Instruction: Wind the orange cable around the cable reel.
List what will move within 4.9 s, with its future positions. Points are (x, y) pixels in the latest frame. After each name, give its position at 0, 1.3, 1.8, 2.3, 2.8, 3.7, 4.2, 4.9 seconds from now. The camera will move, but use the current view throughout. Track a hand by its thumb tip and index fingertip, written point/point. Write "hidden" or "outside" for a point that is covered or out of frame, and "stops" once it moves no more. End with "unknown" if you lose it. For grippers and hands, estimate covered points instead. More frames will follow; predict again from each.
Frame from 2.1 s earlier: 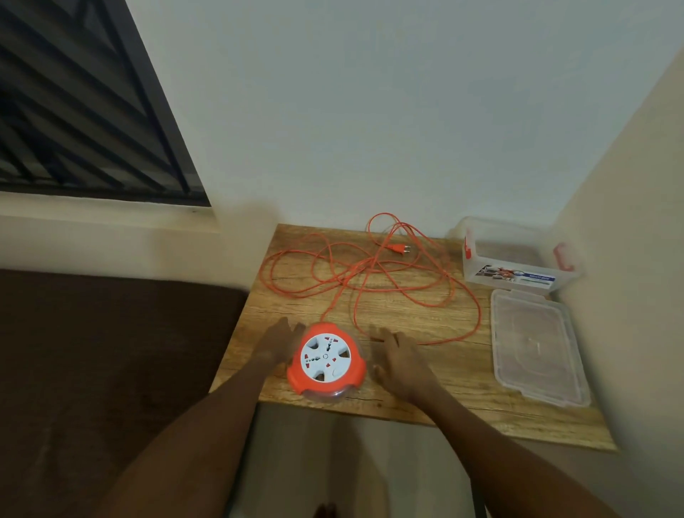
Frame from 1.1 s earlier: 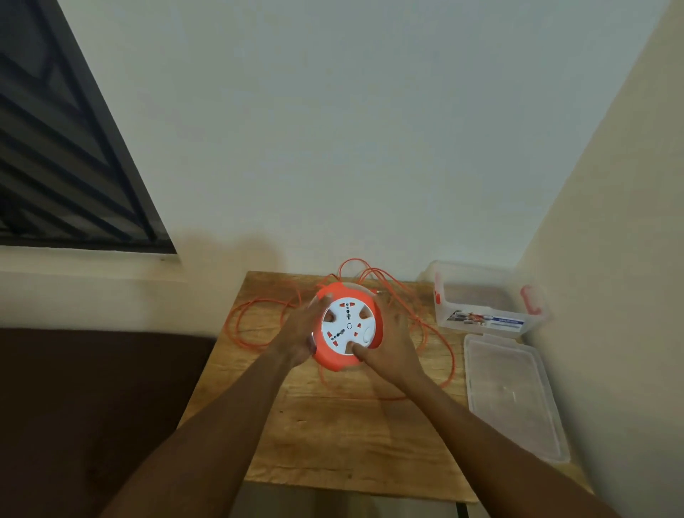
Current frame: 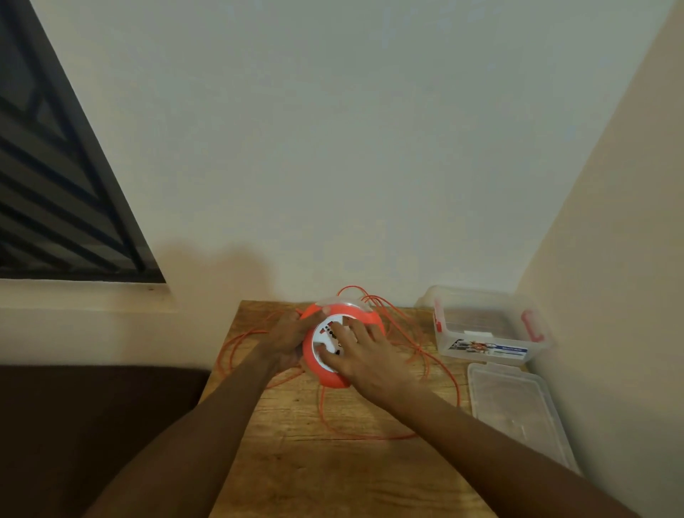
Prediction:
orange and white cable reel: (341, 342) (346, 335) (363, 323) (348, 313) (337, 328) (359, 299) (347, 296) (338, 303)
orange cable with plug: (411, 350) (321, 386) (326, 374) (322, 375) (327, 377) (328, 364) stops
right hand: (351, 366)/(326, 342) (355, 348)/(323, 329) (350, 308)/(374, 309) (316, 337)/(335, 307) (359, 329)/(319, 329) (341, 297)/(367, 279) (359, 320)/(339, 291) (367, 312)/(332, 318)

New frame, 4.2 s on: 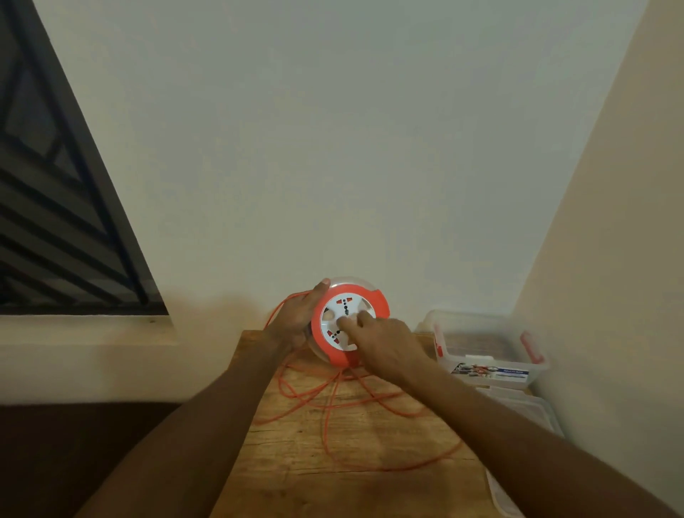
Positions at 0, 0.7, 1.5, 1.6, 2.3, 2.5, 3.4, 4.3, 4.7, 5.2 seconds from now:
orange and white cable reel: (348, 323) (341, 329) (355, 320) (354, 322) (345, 316) (347, 323) (357, 292) (345, 337) (346, 351) (350, 342)
orange cable with plug: (336, 395) (333, 396) (330, 391) (332, 392) (340, 383) (340, 384) (339, 375) (332, 390) (329, 403) (330, 396)
left hand: (329, 282)/(341, 300) (330, 286)/(341, 308) (335, 281)/(344, 298) (335, 283)/(346, 301) (326, 272)/(337, 292) (334, 276)/(343, 299) (336, 255)/(345, 269) (335, 288)/(336, 316) (343, 300)/(342, 328) (338, 294)/(343, 319)
right hand: (362, 346)/(341, 317) (368, 337)/(335, 345) (335, 322)/(358, 297) (336, 325)/(363, 302) (364, 336)/(341, 328) (368, 328)/(339, 333) (342, 303)/(351, 268) (365, 349)/(333, 353) (373, 353)/(338, 366) (360, 357)/(323, 337)

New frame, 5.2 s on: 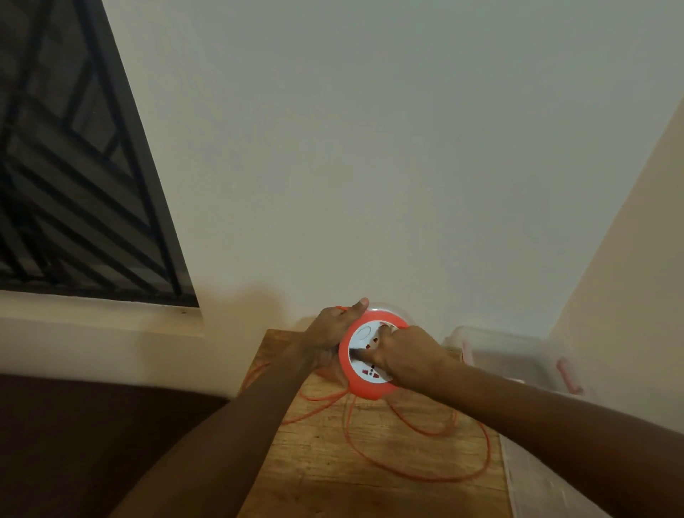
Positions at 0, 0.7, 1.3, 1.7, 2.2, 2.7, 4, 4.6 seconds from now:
orange and white cable reel: (374, 352) (386, 340) (377, 349) (378, 356) (379, 354) (392, 318) (382, 337) (389, 344)
orange cable with plug: (351, 406) (339, 401) (345, 401) (344, 404) (348, 402) (357, 388) (358, 390) (332, 398)
left hand: (365, 302)/(369, 327) (370, 299)/(371, 325) (374, 296)/(374, 325) (380, 301)/(375, 332) (382, 300)/(381, 327) (374, 279)/(381, 298) (376, 286)/(379, 308) (379, 299)/(375, 326)
right hand: (383, 368)/(348, 345) (354, 364)/(393, 326) (404, 363)/(370, 364) (405, 366)/(364, 368) (401, 369)/(367, 359) (376, 319)/(399, 296) (396, 347)/(359, 338) (374, 347)/(403, 327)

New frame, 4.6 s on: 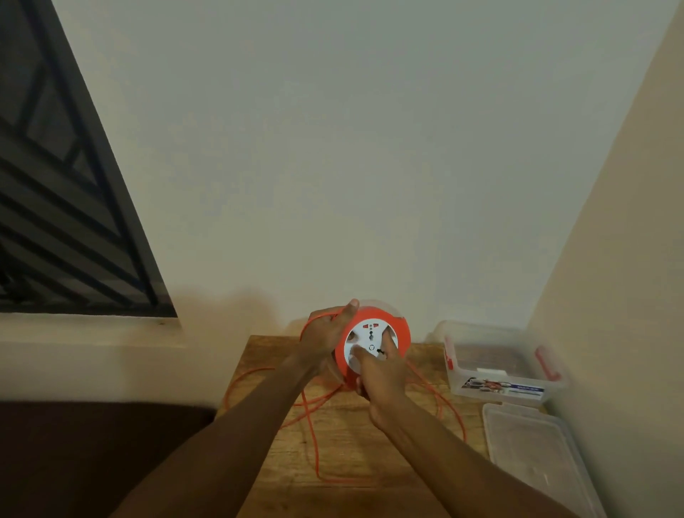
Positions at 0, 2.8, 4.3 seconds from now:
orange and white cable reel: (371, 344) (375, 337) (365, 330)
orange cable with plug: (315, 403) (332, 387) (345, 393)
left hand: (358, 300)/(357, 327) (359, 293)/(365, 313) (347, 284)/(356, 305)
right hand: (356, 348)/(384, 326) (324, 264)/(323, 263) (386, 343)/(356, 334)

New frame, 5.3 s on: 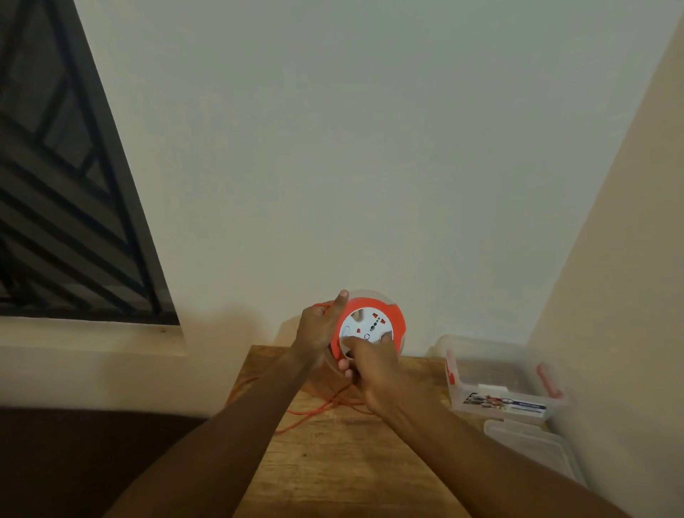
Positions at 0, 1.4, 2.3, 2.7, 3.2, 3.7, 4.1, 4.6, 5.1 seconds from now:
orange and white cable reel: (367, 332) (362, 357) (372, 343) (354, 313) (351, 272) (356, 276) (355, 291) (357, 288) (344, 328)
orange cable with plug: (333, 402) (333, 405) (353, 397) (335, 387) (331, 368) (339, 384) (348, 385) (331, 387) (350, 401)
left hand: (345, 292)/(354, 317) (351, 305)/(357, 331) (355, 302)/(363, 320) (328, 270)/(342, 289) (332, 218)/(343, 241) (340, 221)/(349, 244) (339, 238)/(345, 257) (326, 243)/(339, 261) (341, 273)/(345, 301)
right hand: (346, 341)/(381, 327) (375, 360)/(344, 355) (375, 327)/(376, 340) (371, 333)/(346, 307) (382, 294)/(344, 286) (386, 289)/(339, 283) (353, 314)/(334, 271) (339, 297)/(374, 276) (378, 335)/(342, 346)

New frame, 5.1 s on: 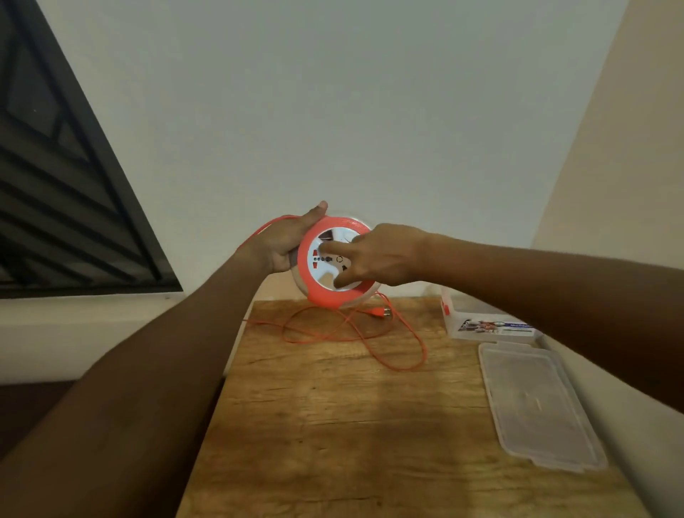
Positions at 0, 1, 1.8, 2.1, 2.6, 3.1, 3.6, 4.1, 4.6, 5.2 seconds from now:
orange and white cable reel: (336, 261) (346, 260) (345, 295) (347, 305) (350, 304) (368, 276) (345, 289) (347, 304) (351, 300) (356, 288)
orange cable with plug: (347, 326) (352, 336) (363, 351) (366, 352) (367, 352) (338, 335) (365, 339) (375, 353) (373, 349) (375, 342)
left hand: (327, 208)/(334, 236) (326, 213)/(335, 233) (332, 247)/(342, 275) (343, 256)/(350, 284) (345, 257)/(352, 284) (350, 235)/(353, 257) (334, 244)/(343, 270) (347, 256)/(350, 284) (350, 250)/(354, 279) (346, 239)/(348, 267)
right hand: (369, 263)/(334, 277) (338, 276)/(329, 240) (373, 305)/(343, 307) (363, 309)/(321, 320) (362, 309)/(330, 308) (355, 269)/(377, 260) (362, 304)/(343, 285) (377, 306)/(341, 325) (373, 305)/(328, 308) (355, 304)/(337, 274)

